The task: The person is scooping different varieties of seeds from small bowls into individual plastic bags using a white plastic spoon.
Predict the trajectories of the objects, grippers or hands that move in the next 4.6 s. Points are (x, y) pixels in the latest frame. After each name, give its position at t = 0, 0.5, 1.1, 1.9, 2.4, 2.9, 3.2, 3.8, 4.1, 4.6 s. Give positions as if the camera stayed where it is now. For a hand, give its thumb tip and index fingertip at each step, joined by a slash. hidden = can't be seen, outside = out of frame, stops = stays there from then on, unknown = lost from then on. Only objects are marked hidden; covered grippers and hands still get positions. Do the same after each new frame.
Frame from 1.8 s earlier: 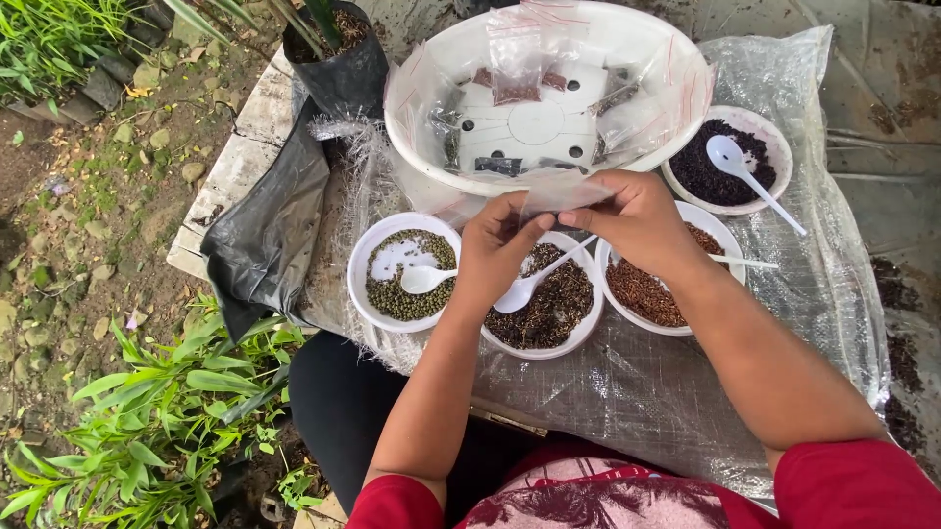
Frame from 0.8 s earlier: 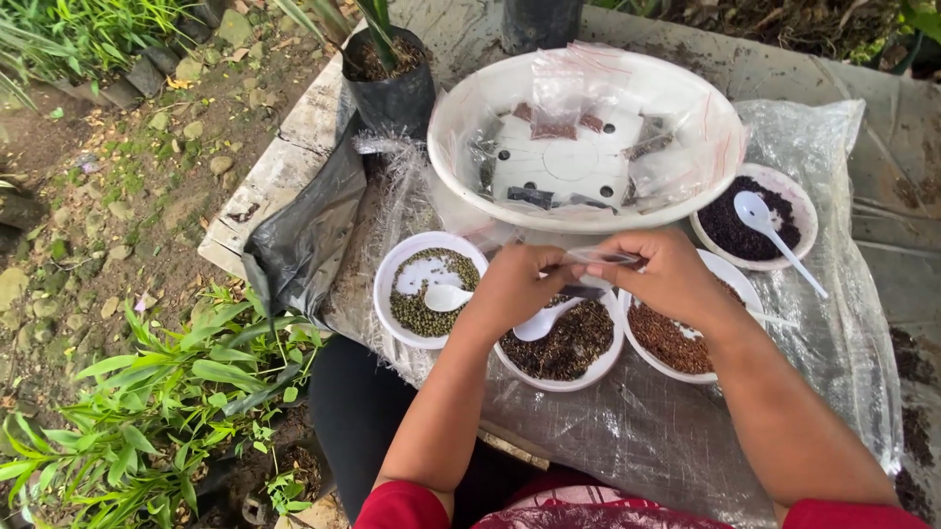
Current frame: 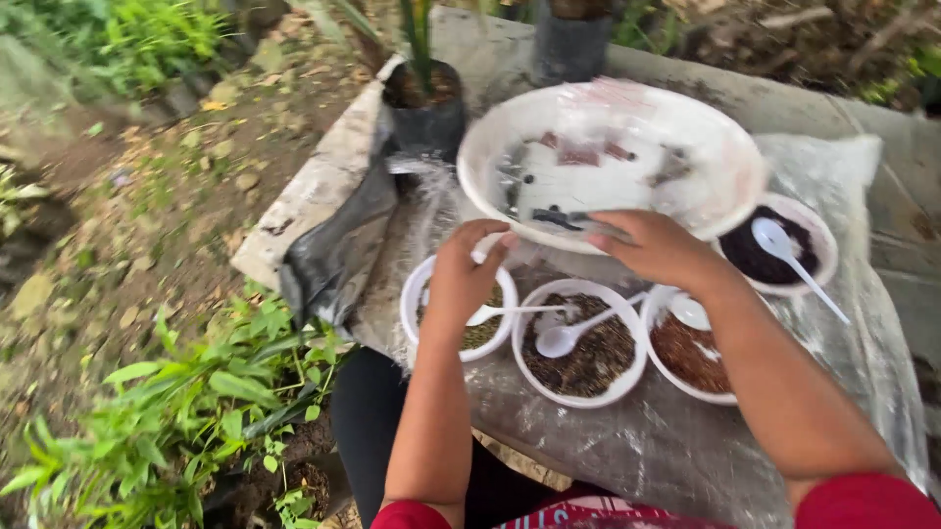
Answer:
left hand: (508, 240)/(511, 227) (532, 254)/(528, 239) (493, 253)/(493, 234) (440, 253)/(438, 239) (459, 261)/(458, 228) (474, 268)/(468, 231) (483, 268)/(482, 254) (486, 254)/(486, 251) (485, 258)/(491, 253) (502, 278)/(504, 218)
right hand: (593, 234)/(587, 219) (610, 283)/(608, 237) (674, 262)/(643, 236) (518, 277)/(497, 254) (510, 274)/(490, 257) (525, 267)/(504, 257) (523, 271)/(510, 255) (521, 268)/(513, 257) (511, 261)/(510, 266) (517, 240)/(504, 238)

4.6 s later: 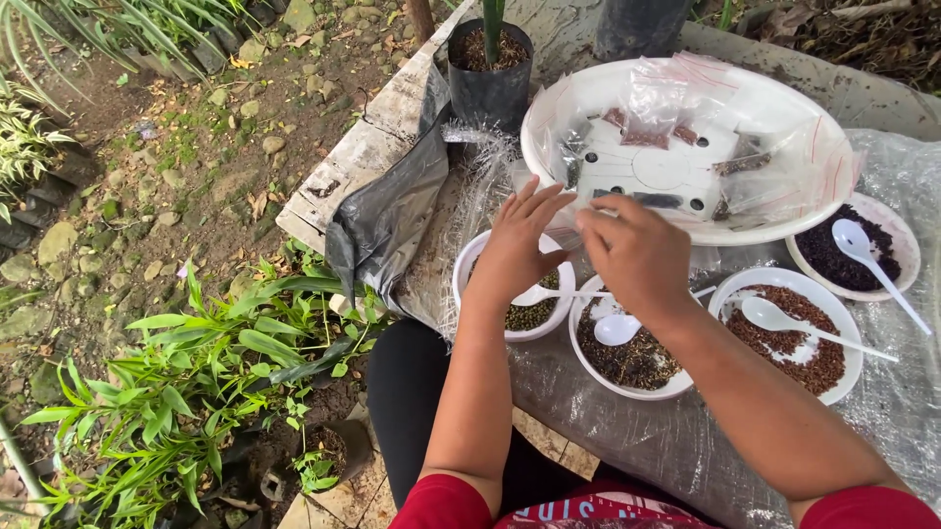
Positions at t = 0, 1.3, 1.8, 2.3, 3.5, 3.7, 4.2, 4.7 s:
small clear zip bag for green seeds: (566, 220) (499, 191) (490, 193) (507, 199) (592, 231) (581, 222) (583, 241) (562, 248)
left hand: (568, 261)/(579, 197) (497, 212)/(494, 149) (474, 210)/(486, 145) (493, 224)/(500, 150) (586, 260)/(605, 190) (534, 240)/(553, 177) (596, 281)/(600, 204) (578, 282)/(575, 207)
right hand: (593, 222)/(578, 218) (612, 273)/(606, 252) (612, 278)/(610, 268) (604, 287)/(604, 297) (622, 242)/(609, 211) (630, 242)/(628, 206) (597, 251)/(594, 220) (580, 258)/(574, 228)

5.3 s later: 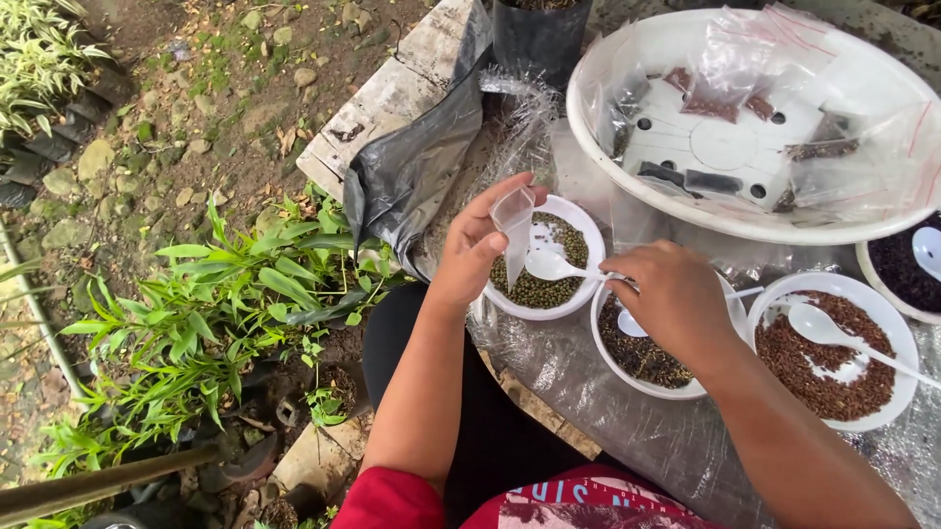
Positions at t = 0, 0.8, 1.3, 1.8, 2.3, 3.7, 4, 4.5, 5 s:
small clear zip bag for green seeds: (513, 228) (506, 244) (495, 244) (510, 244) (534, 241) (523, 263) (528, 265) (522, 242) (586, 238)
white plastic spoon: (575, 270) (577, 230) (534, 279) (565, 250) (578, 244) (603, 219) (585, 232) (575, 258) (579, 261)
left hand: (506, 243)/(524, 175) (507, 257)/(521, 200) (498, 247)/(506, 200) (540, 269)/(525, 204) (572, 250)/(533, 200) (509, 228)/(564, 233) (517, 229)/(573, 237) (500, 215)/(547, 195) (579, 261)/(562, 187)
right hand: (618, 282)/(606, 272) (630, 255)/(618, 241) (574, 289)/(558, 281) (620, 274)/(607, 263) (622, 258)/(607, 245) (645, 248)/(635, 224) (633, 256)/(622, 236) (609, 268)/(599, 251) (588, 266)/(574, 258)

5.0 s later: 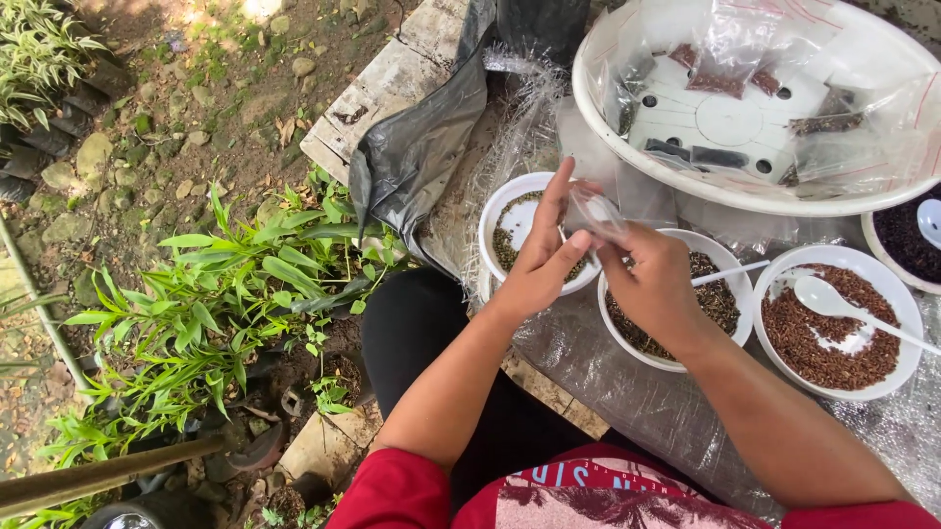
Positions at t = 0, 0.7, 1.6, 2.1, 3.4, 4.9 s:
small clear zip bag for green seeds: (593, 215) (599, 192) (596, 244) (616, 220) (636, 84) (636, 84)
left hand: (588, 233)/(570, 159) (583, 230)/(574, 205) (581, 223)/(584, 218) (593, 213)/(602, 200) (598, 174)/(604, 171) (565, 185)/(574, 164)
right hand: (595, 240)/(581, 232) (602, 231)/(604, 212) (601, 236)/(602, 216) (612, 229)/(618, 211) (699, 11)/(684, 44) (640, 253)/(636, 226)

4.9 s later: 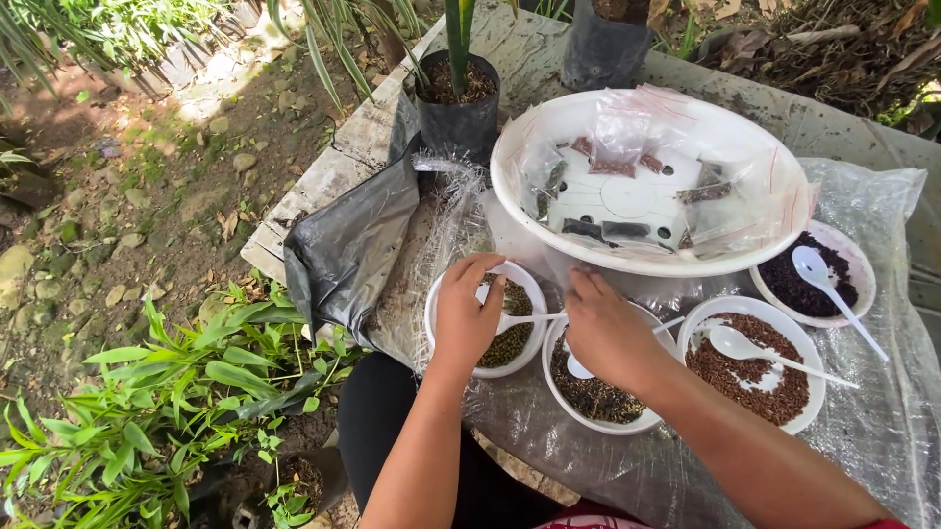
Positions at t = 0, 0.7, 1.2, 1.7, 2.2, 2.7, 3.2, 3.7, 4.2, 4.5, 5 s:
small clear zip bag for mixed seeds: hidden hidden hidden hidden (644, 294) (589, 315) (557, 330) (514, 291) (523, 295) (536, 269) (544, 299)
left hand: (497, 274)/(503, 254) (493, 275)/(499, 254) (497, 276)/(505, 259) (510, 280)/(519, 264) (520, 279)/(530, 266) (578, 329)/(602, 293) (564, 370)/(564, 281) (549, 320)/(509, 246) (549, 317)/(525, 251) (474, 296)/(467, 233) (569, 330)/(547, 258)
right hand: (576, 324)/(569, 298) (578, 306)/(564, 278) (643, 330)/(616, 310) (669, 313)/(651, 301) (663, 314)/(655, 304) (612, 311)/(600, 278) (544, 289)/(554, 199) (547, 292)/(533, 273) (541, 295)/(524, 276) (554, 276)/(538, 254) (561, 299)/(549, 273)

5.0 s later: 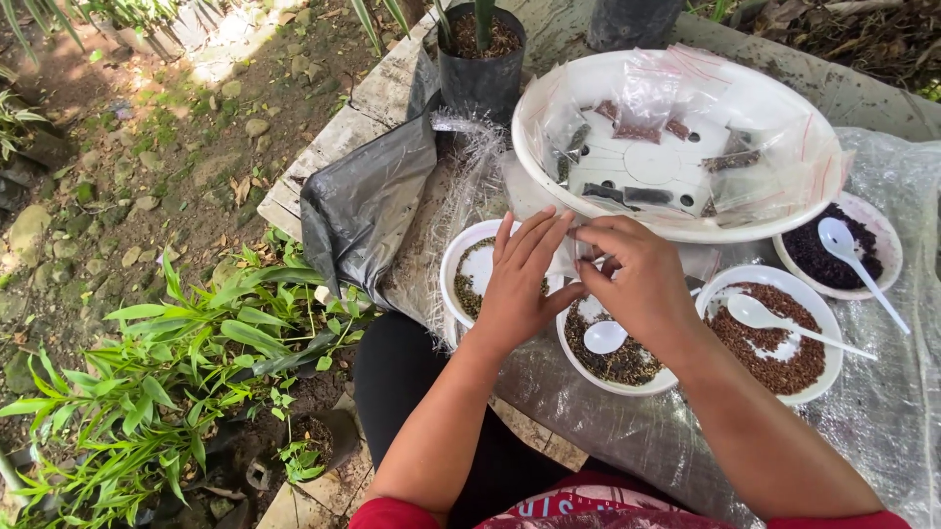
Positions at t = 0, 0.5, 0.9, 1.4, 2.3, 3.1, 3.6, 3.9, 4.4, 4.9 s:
small clear zip bag for mixed seeds: (566, 257) (599, 269) (592, 267) (601, 296) (602, 300) (605, 297) (574, 283) (571, 284) (589, 301) (590, 311)
white plastic spoon: (620, 332) (620, 332) (629, 323) (667, 284) (651, 341) (669, 291) (661, 313) (633, 349) (688, 280) (659, 281)
left hand: (589, 290)/(572, 214) (616, 303)/(599, 230) (610, 291)/(589, 229) (608, 308)/(612, 259) (618, 329)/(615, 269) (633, 325)/(624, 272) (544, 270)/(590, 234) (542, 264)/(592, 236) (575, 269)/(619, 270) (580, 277)/(629, 289)
right hand: (583, 257)/(572, 230) (631, 275)/(614, 253) (661, 329)/(650, 318) (738, 313)/(713, 302) (691, 362)/(663, 341) (713, 322)/(695, 301) (693, 335)/(682, 322) (671, 367)/(649, 354) (745, 307)/(717, 285) (708, 305)/(686, 281)

